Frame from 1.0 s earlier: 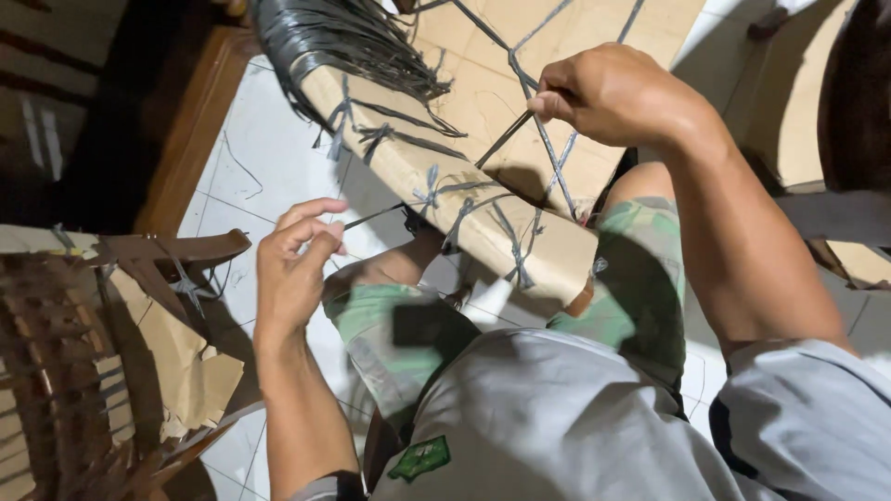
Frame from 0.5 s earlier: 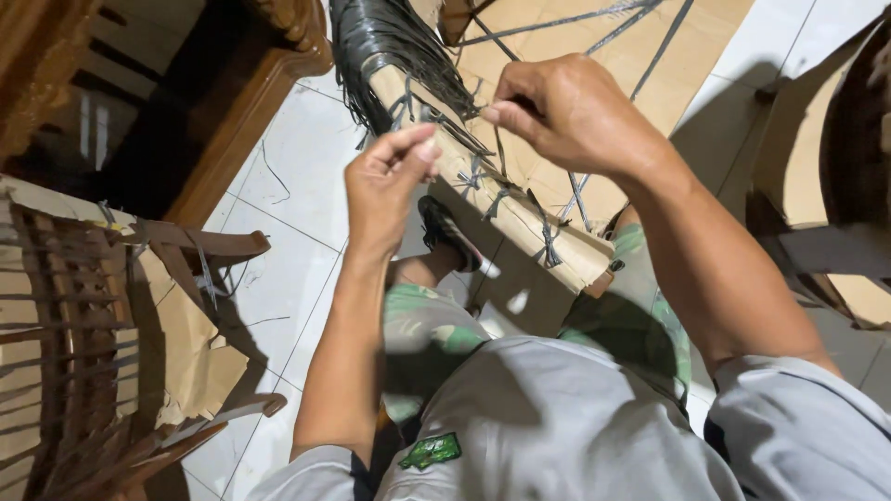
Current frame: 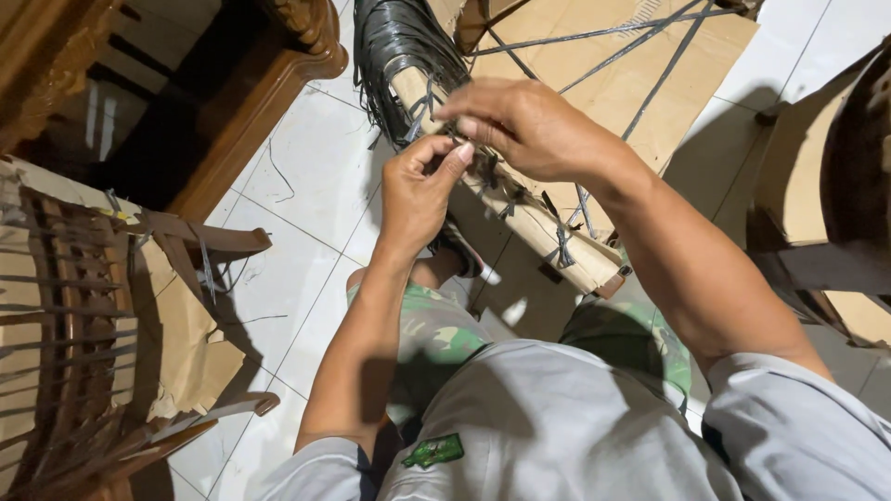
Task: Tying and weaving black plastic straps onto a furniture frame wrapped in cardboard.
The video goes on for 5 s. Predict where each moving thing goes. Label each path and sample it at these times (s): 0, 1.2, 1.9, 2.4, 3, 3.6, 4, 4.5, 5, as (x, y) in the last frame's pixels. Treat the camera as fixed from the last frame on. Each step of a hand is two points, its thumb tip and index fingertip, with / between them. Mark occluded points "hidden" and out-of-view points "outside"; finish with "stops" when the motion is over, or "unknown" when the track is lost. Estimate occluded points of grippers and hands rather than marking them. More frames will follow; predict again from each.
short black plastic strap: (458, 136) (455, 142) (451, 140) (440, 137) (457, 151) (479, 145) (486, 134) (477, 130) (455, 141)
left hand: (467, 155)/(465, 161) (447, 137)/(451, 151) (439, 130)/(444, 146) (426, 131)/(423, 121) (456, 163)/(452, 182) (448, 147)/(456, 163) (479, 149)/(475, 134) (476, 143)/(473, 151) (450, 152)/(449, 150)
right hand: (465, 128)/(448, 118) (469, 147)/(473, 142) (469, 149)/(458, 132) (462, 158)/(460, 162) (463, 143)/(475, 149) (501, 131)/(507, 141) (494, 133)/(502, 144) (489, 128)/(478, 136) (471, 134)/(478, 142)

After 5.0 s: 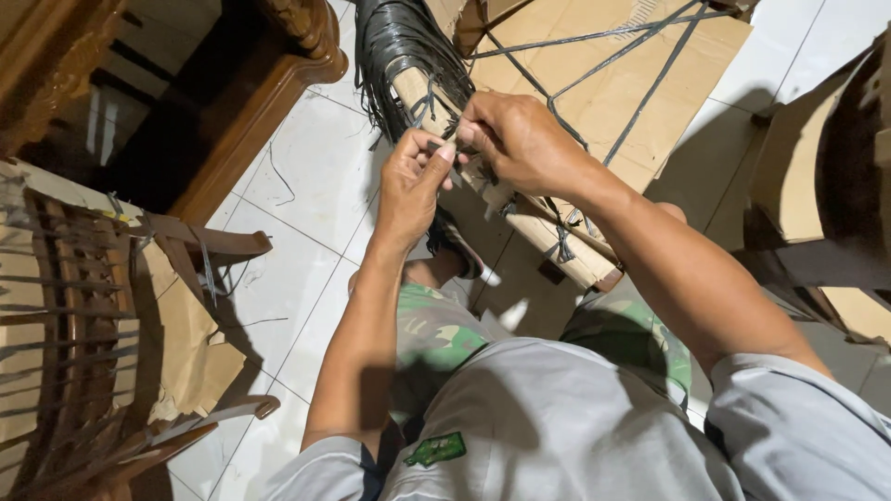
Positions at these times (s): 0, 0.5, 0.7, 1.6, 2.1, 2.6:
short black plastic strap: (457, 141) (470, 148) (476, 156) (468, 149) stops
left hand: (452, 152)/(451, 150) (457, 150)/(447, 152) (461, 154)/(444, 153) (460, 153)/(459, 156) (455, 153)/(450, 154) (443, 169)/(429, 162)
right hand: (473, 134)/(480, 141) (486, 145)/(495, 152) (491, 156)/(499, 162) (472, 145)/(460, 149) (474, 144)/(472, 148) (489, 144)/(488, 145)

